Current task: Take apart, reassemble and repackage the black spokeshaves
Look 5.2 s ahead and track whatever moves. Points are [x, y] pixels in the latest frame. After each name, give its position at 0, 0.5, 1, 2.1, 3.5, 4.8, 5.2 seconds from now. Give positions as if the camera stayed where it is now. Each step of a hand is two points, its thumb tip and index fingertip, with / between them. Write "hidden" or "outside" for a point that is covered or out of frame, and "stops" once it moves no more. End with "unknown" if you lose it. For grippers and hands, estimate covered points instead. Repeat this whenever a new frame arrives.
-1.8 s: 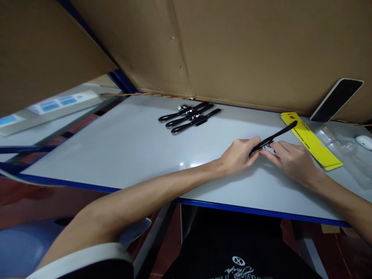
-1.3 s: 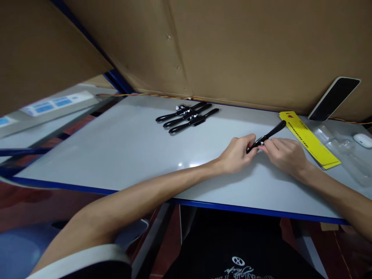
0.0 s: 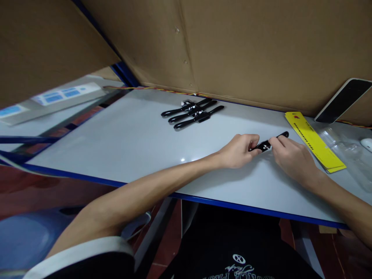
black spokeshave: [264, 146] [257, 149] [257, 151] [257, 151] [259, 150] stops
left hand: [260, 151]/[250, 151] [251, 151]/[245, 151] [253, 149]/[252, 149] stops
right hand: [276, 146]/[270, 151] [261, 148]/[258, 145] [264, 148]/[259, 150] [258, 151]/[257, 148] [266, 149]/[261, 149] [270, 147]/[268, 149] [267, 150]/[266, 153]

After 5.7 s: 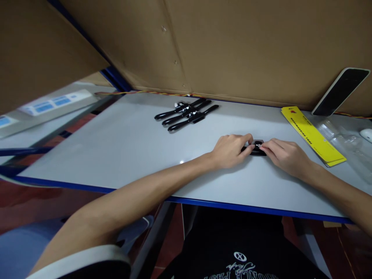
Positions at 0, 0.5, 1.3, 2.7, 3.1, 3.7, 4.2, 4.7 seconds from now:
left hand: [253, 145]/[250, 146] [253, 146]/[250, 145] [252, 151]/[247, 146] [254, 147]/[247, 153] [253, 148]/[247, 153] [254, 151]/[250, 149] stops

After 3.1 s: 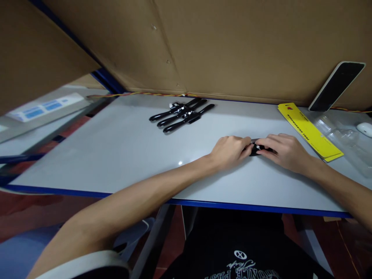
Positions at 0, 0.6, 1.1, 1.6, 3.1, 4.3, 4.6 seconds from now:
left hand: [251, 146]/[245, 151] [252, 149]/[248, 147] [251, 148]/[248, 148] [251, 148]/[247, 148] [252, 149]/[249, 148] [254, 157]/[257, 141] [254, 156]/[256, 142]
right hand: [260, 150]/[257, 147] [260, 149]/[257, 145] [258, 149]/[263, 155] [260, 147]/[263, 146] [266, 147]/[257, 143] [265, 151]/[259, 141] [264, 150]/[260, 139]

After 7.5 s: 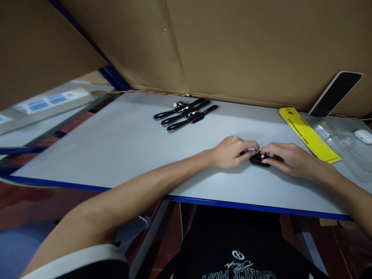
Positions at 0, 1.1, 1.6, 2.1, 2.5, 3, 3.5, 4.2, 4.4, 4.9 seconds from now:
black spokeshave: [260, 158] [259, 152] [260, 152] [259, 151] [254, 148] [245, 142] [243, 144] [244, 143] [245, 144] [248, 144]
clear plastic blister tray: [341, 146] [341, 146] [341, 146] [341, 146] [343, 146] [344, 147] [277, 129] [267, 137] [269, 137] [284, 134]
left hand: [253, 152]/[256, 154] [252, 148]/[257, 145] [253, 147]/[256, 145] [253, 146]/[256, 145] [247, 140]/[247, 140] [237, 132]/[236, 135] [239, 133]/[238, 137] [240, 133]/[230, 141] [239, 134]/[230, 141] [239, 136]/[233, 141]
right hand: [264, 160]/[259, 158] [261, 152]/[264, 153] [261, 151]/[263, 153] [260, 148]/[263, 152] [298, 121]/[305, 121] [329, 140]/[332, 128] [279, 137]/[269, 126] [273, 149]/[269, 132] [275, 143]/[276, 131] [295, 131]/[298, 135]

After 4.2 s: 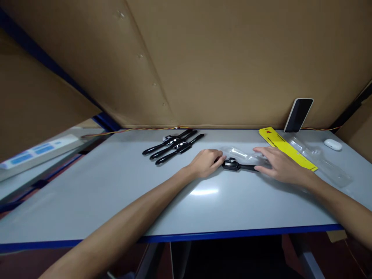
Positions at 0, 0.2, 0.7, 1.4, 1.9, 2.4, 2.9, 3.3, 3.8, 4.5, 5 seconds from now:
black spokeshave: [231, 164] [232, 166] [235, 166] [237, 163] [244, 157] [246, 159] [266, 133] [254, 152] [257, 150] [247, 158] [247, 158]
clear plastic blister tray: [247, 158] [249, 158] [263, 152] [244, 154] [235, 144] [235, 144] [234, 142] [248, 157] [249, 163] stops
left hand: [225, 157]/[218, 165] [224, 158]/[217, 165] [224, 160]/[220, 165] [229, 160]/[219, 161] [237, 156]/[230, 157] [235, 162]/[234, 157] [220, 150]/[222, 140] [227, 162]/[233, 161] [231, 166]/[236, 165] [223, 152]/[220, 150] [228, 163]/[221, 164]
right hand: [256, 167]/[250, 152] [256, 161]/[256, 151] [273, 148]/[277, 150] [259, 165]/[260, 161] [263, 153]/[262, 157] [257, 163]/[255, 163] [270, 142]/[274, 146] [264, 148]/[270, 154] [266, 144]/[270, 154] [261, 148]/[260, 145] [283, 139]/[287, 143]

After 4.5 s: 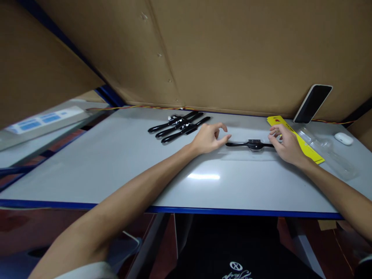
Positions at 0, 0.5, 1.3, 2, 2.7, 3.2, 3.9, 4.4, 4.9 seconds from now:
black spokeshave: [254, 144] [254, 144] [254, 143] [237, 134] [247, 147] [242, 148] [231, 155] [228, 157] [228, 159]
clear plastic blister tray: [254, 148] [255, 147] [255, 146] [241, 138] [249, 154] [244, 155] [231, 159] [228, 162] [228, 164]
yellow and white backing card: [298, 140] [298, 140] [292, 142] [301, 106] [306, 99] [307, 136] [289, 114] [299, 137] [290, 136]
left hand: [230, 136]/[226, 134] [235, 147]/[227, 149] [237, 164]/[253, 152] [222, 134]/[225, 130] [235, 143]/[240, 138] [233, 142]/[236, 139] [231, 142]/[240, 141] [231, 150]/[239, 144] [231, 149]/[238, 144]
right hand: [269, 135]/[269, 132] [293, 128]/[297, 133] [284, 138]/[288, 136] [310, 116]/[309, 111] [293, 116]/[301, 114] [296, 122]/[296, 124] [303, 121]/[301, 113] [288, 125]/[296, 134] [284, 136]/[288, 132]

